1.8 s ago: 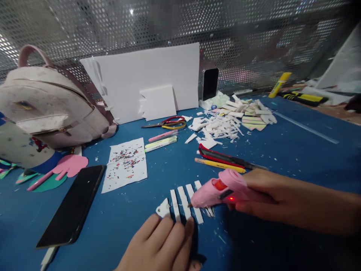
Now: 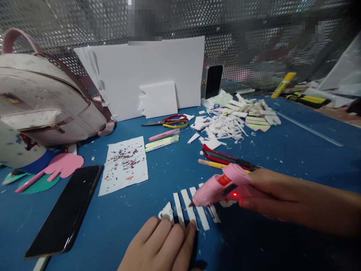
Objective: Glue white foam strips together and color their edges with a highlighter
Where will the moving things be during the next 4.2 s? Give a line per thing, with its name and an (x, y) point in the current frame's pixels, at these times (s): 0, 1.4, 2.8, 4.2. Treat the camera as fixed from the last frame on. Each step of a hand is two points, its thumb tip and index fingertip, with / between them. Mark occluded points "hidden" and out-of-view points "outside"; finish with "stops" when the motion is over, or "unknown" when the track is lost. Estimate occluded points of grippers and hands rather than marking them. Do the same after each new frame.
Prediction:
right hand: (241, 209)/(224, 204) (237, 201)/(230, 201) (240, 201)/(236, 205) (235, 196)/(226, 207)

